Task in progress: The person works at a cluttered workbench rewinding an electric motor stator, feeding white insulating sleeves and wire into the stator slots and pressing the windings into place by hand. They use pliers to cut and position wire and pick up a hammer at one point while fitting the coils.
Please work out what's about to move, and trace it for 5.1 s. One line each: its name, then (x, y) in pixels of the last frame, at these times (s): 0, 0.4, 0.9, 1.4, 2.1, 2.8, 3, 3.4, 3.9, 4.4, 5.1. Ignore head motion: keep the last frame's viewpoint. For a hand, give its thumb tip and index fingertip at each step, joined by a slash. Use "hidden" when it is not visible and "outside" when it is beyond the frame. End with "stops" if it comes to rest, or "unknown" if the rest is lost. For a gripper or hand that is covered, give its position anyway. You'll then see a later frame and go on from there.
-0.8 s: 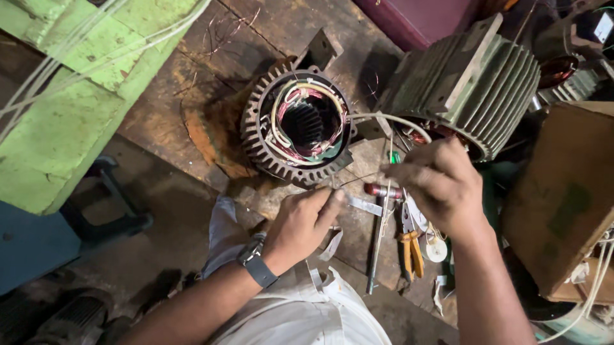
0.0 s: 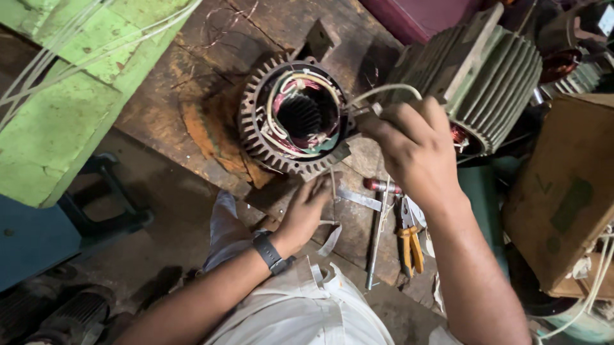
white-sleeved stator lead wire: (384, 88) (374, 84) (364, 101) (344, 177) (340, 185) (338, 192) (344, 188) (337, 184) (342, 188) (335, 186) (339, 182)
left hand: (328, 183)/(333, 172) (329, 172)/(335, 172) (333, 178)/(329, 180) (350, 218)/(335, 214) (336, 136)/(343, 119) (338, 128)/(346, 121) (336, 132)/(341, 125) (336, 139)/(344, 125) (270, 153)/(287, 146) (246, 142)/(270, 140) (248, 134)/(270, 148)
right hand: (383, 139)/(363, 126) (353, 153)/(339, 136) (373, 145)/(356, 129) (337, 208)/(330, 193) (357, 224)/(350, 214) (333, 239)/(330, 229) (342, 241)/(340, 230) (348, 233)/(343, 225) (354, 236)/(347, 227) (358, 238)/(347, 228) (382, 208)/(370, 203)

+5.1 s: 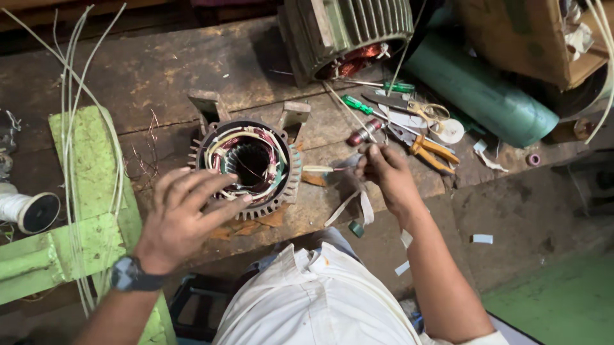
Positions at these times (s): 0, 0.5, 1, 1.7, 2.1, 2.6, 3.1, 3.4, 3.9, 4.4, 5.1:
white-sleeved stator lead wire: (320, 169) (318, 169) (318, 169) (309, 166) (306, 165) (306, 167) (308, 173) stops
long white insulating sleeve: (119, 190) (119, 190) (119, 190) (119, 190) (119, 190) (119, 190) (119, 190) (119, 190) (119, 190) (122, 197) (208, 203)
left hand: (227, 206)/(249, 201) (255, 159)/(247, 156) (106, 287)/(133, 270) (264, 189)/(262, 169) (283, 165)/(273, 167) (280, 188)/(274, 183) (197, 229)/(192, 225) (125, 234)/(115, 229) (98, 232)/(92, 234) (119, 216)/(109, 220) (219, 281)/(217, 267)
right hand: (374, 148)/(364, 152) (393, 177)/(395, 148) (416, 170)/(414, 153) (307, 195)/(274, 188) (327, 162)/(325, 158) (347, 182)/(345, 177) (400, 166)/(402, 152) (396, 182)/(397, 171) (359, 210)/(359, 200) (340, 210)/(332, 202) (221, 216)/(202, 201)

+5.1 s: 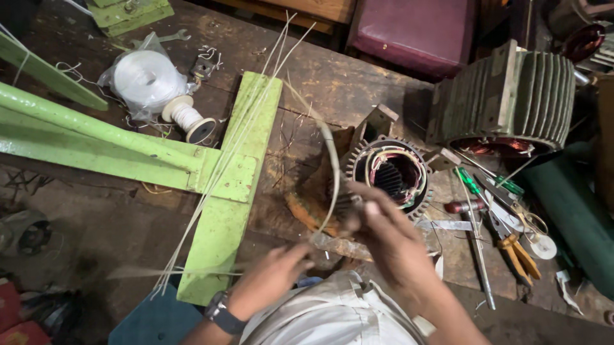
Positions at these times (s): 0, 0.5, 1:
long white insulating sleeve: (334, 196) (346, 233) (217, 117)
long white insulating sleeve: (235, 271) (409, 284) (438, 318)
left hand: (310, 264)/(310, 252) (327, 255)/(332, 245) (218, 139)/(213, 142)
right hand: (373, 211)/(352, 192) (533, 283)/(526, 270) outside/(601, 337)

